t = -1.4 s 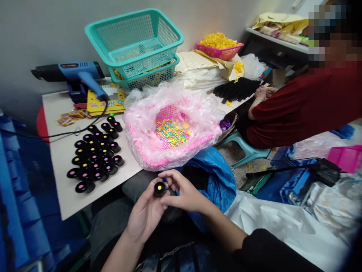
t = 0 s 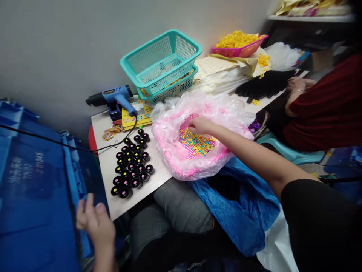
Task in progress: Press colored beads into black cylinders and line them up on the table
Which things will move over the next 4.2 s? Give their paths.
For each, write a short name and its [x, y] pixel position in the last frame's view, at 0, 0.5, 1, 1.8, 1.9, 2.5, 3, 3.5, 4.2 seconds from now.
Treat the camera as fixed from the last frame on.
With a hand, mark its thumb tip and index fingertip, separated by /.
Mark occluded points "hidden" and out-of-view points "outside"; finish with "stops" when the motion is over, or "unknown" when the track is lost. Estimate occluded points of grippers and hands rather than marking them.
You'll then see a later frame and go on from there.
black cylinder: hidden hidden [230, 180] [197, 209] [199, 209] [198, 209] [189, 209] [181, 210] [141, 182]
right hand: [191, 129]/[190, 131] [258, 167]/[259, 168] [247, 175]/[245, 174] [201, 206]/[199, 202] [201, 208]/[199, 195] [203, 213]/[198, 195] [191, 226]/[187, 200] [180, 227]/[173, 205] [193, 135]/[191, 137]

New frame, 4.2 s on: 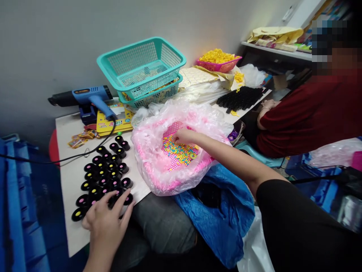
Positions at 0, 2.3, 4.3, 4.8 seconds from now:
blue woven bag: [218, 212] [218, 212] [223, 213] [230, 206]
left hand: [130, 202]/[128, 192] [208, 200]/[208, 195] [213, 191]/[210, 188] [195, 212]/[193, 195]
right hand: [177, 143]/[175, 145] [228, 183]/[227, 181] [224, 172]/[221, 169] [210, 205]/[205, 202]

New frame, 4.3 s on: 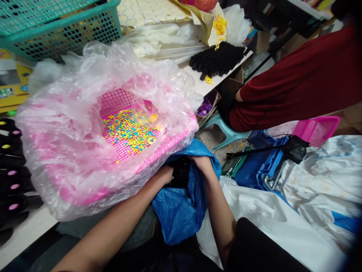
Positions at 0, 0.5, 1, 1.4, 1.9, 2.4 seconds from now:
black cylinder: hidden [136, 214] outside outside outside [41, 205]
pink bead: hidden [151, 214] outside [71, 245] [51, 222] [35, 205]
blue woven bag: [184, 196] [176, 214] stops
left hand: [177, 174]/[175, 171] [137, 222]/[140, 196] outside/[104, 248] outside/[113, 254] outside outside
right hand: [189, 153]/[187, 150] [152, 216]/[152, 206] outside/[94, 270] outside/[112, 244] outside/[74, 260] [37, 219]/[25, 204]

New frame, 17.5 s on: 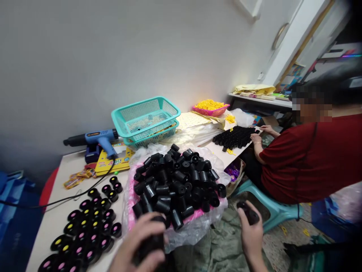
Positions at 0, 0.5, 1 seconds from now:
handful of black cylinders: [152, 243] [149, 174] hidden
handful of black cylinders: [248, 213] [191, 163] [190, 168]
left hand: [149, 231]/[155, 213] [155, 177]/[158, 168] [171, 224]/[170, 194]
right hand: [239, 211]/[245, 205] [187, 167]/[186, 156] [187, 171]/[186, 159]

